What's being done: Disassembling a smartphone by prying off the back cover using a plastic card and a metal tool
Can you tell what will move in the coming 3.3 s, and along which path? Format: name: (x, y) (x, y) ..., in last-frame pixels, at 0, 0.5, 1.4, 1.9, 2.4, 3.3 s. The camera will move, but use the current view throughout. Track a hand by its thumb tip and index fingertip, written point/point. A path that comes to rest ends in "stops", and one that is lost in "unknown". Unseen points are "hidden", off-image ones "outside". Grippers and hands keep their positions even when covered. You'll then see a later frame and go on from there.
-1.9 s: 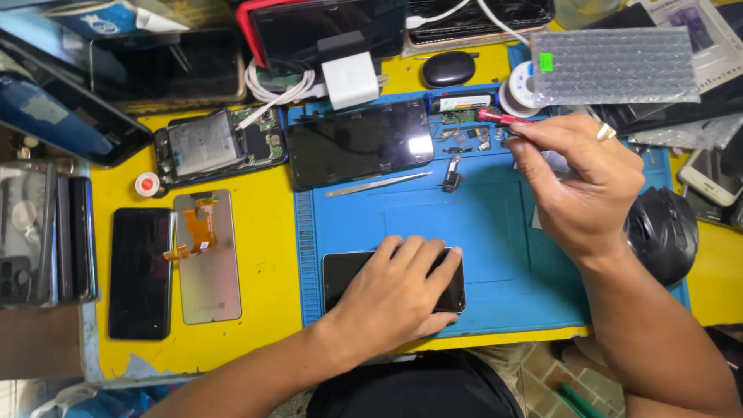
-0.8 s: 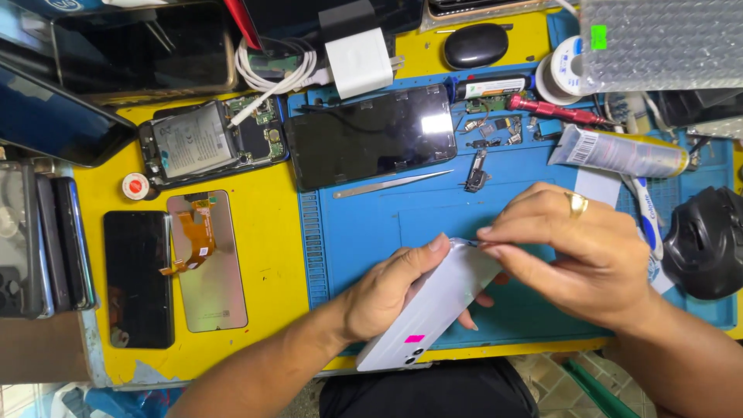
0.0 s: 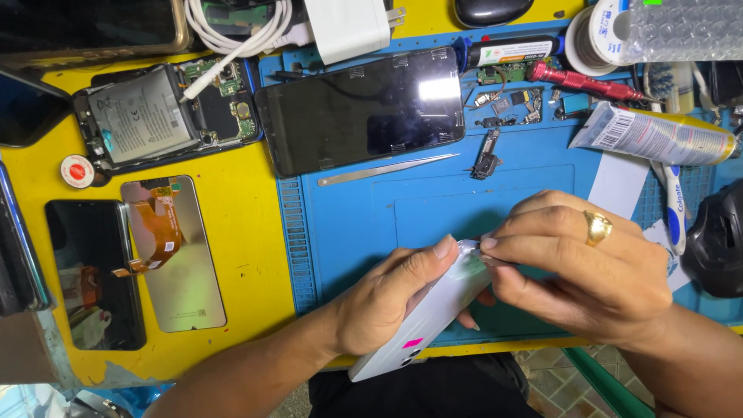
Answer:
double-edge razor blade: (481, 247) (481, 243) (478, 255) (488, 263) (480, 260) hidden
left hand: (443, 241)/(479, 314) (444, 239)/(483, 292) (457, 249)/(482, 298) (466, 255)/(493, 300) (461, 246)/(489, 297) (467, 250)/(486, 303)
right hand: (487, 262)/(491, 245) (476, 249)/(480, 238) (496, 268)/(485, 256) (502, 274)/(487, 263) (496, 270)/(485, 264) (508, 277)/(491, 267)

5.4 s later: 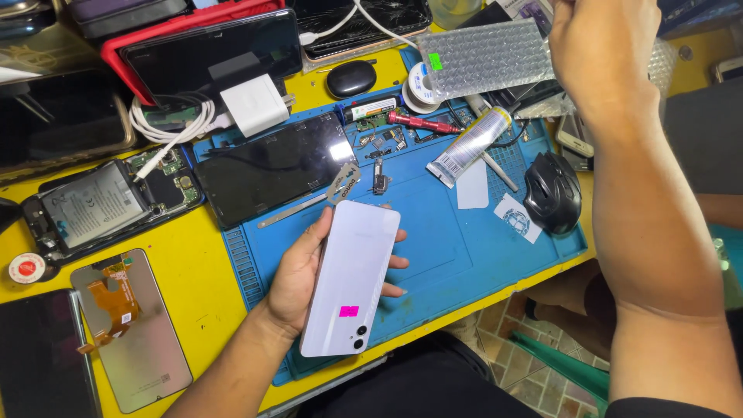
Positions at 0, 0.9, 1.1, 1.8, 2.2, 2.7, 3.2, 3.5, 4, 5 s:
white Samsung phone with pink sticker: (351, 279) (350, 280) (350, 281) (349, 280) (348, 278) (355, 279) (355, 278) (356, 279) (361, 275) (372, 281)
double-edge razor blade: (342, 183) (339, 182) (340, 184) (339, 184) (337, 181) (340, 183) (344, 184) (345, 184) (348, 184) (358, 189)
white and blue toothbrush: hidden hidden hidden hidden hidden (428, 181) (426, 180) (408, 196) (464, 138) (449, 184)
left hand: (327, 209)/(393, 210) (322, 210)/(391, 208) (324, 212)/(391, 209) (324, 211)/(390, 209) (321, 209)/(388, 208) (327, 210)/(395, 215) (329, 211)/(397, 214) (331, 211)/(399, 219) (338, 208)/(400, 212) (350, 214)/(409, 220)
right hand: (571, 2)/(573, 7) (560, 11)/(556, 21) (569, 3)/(567, 18) (568, 12)/(564, 24) (567, 9)/(568, 24) (471, 170)/(434, 170) (462, 176)/(433, 174) (453, 187)/(418, 187) (478, 144)/(476, 131) (459, 214)/(469, 197)

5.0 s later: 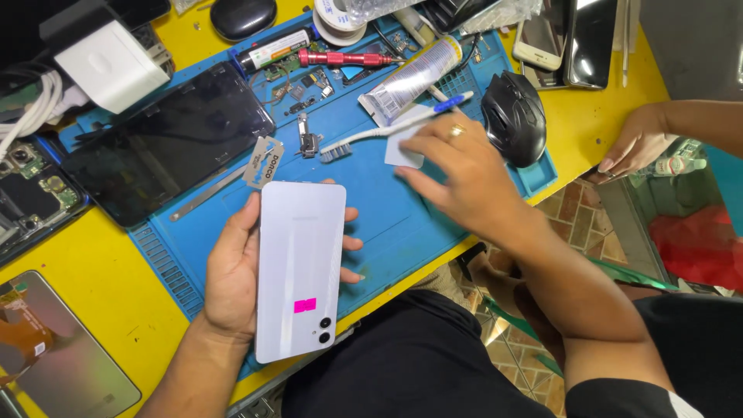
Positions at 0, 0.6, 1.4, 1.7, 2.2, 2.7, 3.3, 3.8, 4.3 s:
white Samsung phone with pink sticker: (301, 269) (295, 270) (298, 294) (286, 293) (282, 281) (280, 282) stops
double-edge razor blade: (264, 163) (262, 164) (333, 202) (337, 209) (340, 202) (334, 209) stops
white plastic card: (405, 144) (391, 141) (390, 208) (371, 221) (366, 222) (364, 222) (362, 226) stops
left hand: (256, 197)/(338, 188) (254, 197)/(334, 187) (291, 229)/(355, 245) (291, 231)/(344, 252) (289, 224)/(346, 222) stops
right hand: (402, 170)/(409, 147) (384, 164)/(392, 122) (370, 210)/(363, 209) (348, 226)/(344, 219) (347, 224)/(343, 211) (345, 223)/(339, 211) (338, 222)/(337, 214) (336, 226)/(334, 216) (335, 229)/(332, 218)

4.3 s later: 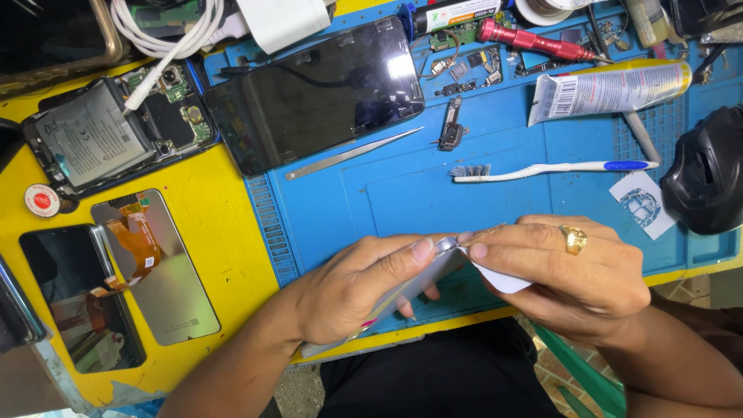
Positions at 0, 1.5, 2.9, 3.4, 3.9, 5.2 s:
white Samsung phone with pink sticker: (389, 300) (404, 291) (429, 289) (428, 284) (409, 276) (390, 272)
double-edge razor blade: (474, 235) (430, 238) (467, 248) (462, 245) (471, 229) (462, 216)
white plastic card: (502, 275) (516, 287) (499, 275) (494, 277) (488, 273) (465, 281)
left hand: (428, 247)/(472, 245) (439, 291)/(452, 261) (467, 259)/(465, 263) (468, 257)/(462, 266) (453, 256)/(448, 258) (442, 254)/(436, 256)
right hand: (475, 265)/(478, 253) (506, 291)/(500, 276) (479, 270)/(479, 261) (484, 268)/(476, 261) (507, 249)/(471, 259) (474, 267)/(450, 265)

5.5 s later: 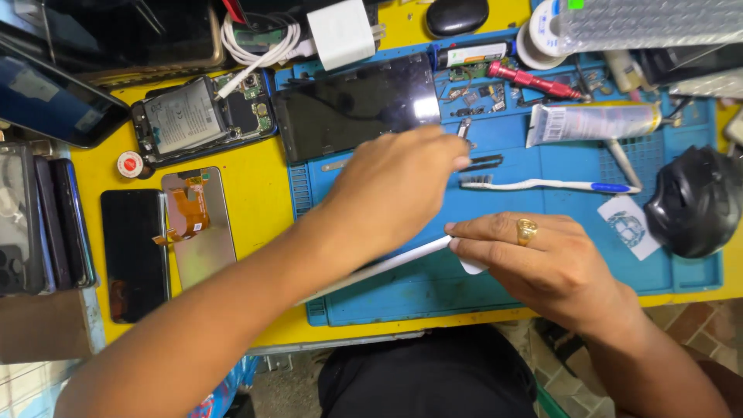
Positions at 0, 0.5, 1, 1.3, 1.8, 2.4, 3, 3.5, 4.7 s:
white Samsung phone with pink sticker: (374, 269) (368, 269) (355, 271) (362, 270) (362, 275) (368, 256) (368, 263) (368, 273) (350, 291)
white plastic card: (471, 262) (472, 252) (477, 254) (485, 259) (477, 264) (474, 249) (467, 258) (443, 271) (403, 279)
left hand: (450, 169)/(444, 177) (418, 244)/(406, 206) (339, 290)/(338, 264) (343, 281)/(345, 264) (352, 281)/(350, 265) (356, 263)/(355, 245) (363, 268)/(364, 252) (375, 281)/(378, 262) (360, 284)/(385, 285)
right hand: (476, 252)/(455, 247) (481, 245)/(453, 253) (456, 255)/(456, 252) (462, 256)/(468, 250) (475, 241)/(461, 248) (474, 245)/(464, 235) (469, 247)/(459, 242) (448, 258)/(438, 255) (404, 271)/(393, 263)

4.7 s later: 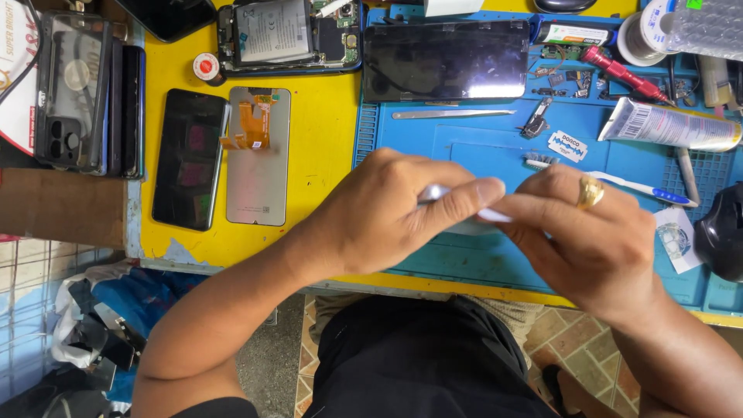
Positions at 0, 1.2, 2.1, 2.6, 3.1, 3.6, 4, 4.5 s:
white Samsung phone with pink sticker: (455, 207) (465, 61) (391, 56) stops
white plastic card: (493, 216) (555, 127) (470, 155) (471, 157) (468, 163) (461, 168) (463, 168) (481, 149)
left hand: (488, 190)/(479, 215) outside (305, 9)/(439, 6) (297, 14)/(439, 6) (302, 18)/(438, 12) (312, 23)/(437, 20) (308, 16)/(444, 14) (301, 13)/(437, 9)
right hand: (495, 209)/(488, 197) (516, 138)/(528, 122) (460, 153)/(462, 145) (452, 159)/(442, 172) (448, 166)/(437, 177) (443, 172)/(431, 182) (445, 174)/(438, 190) (465, 157)/(460, 172)

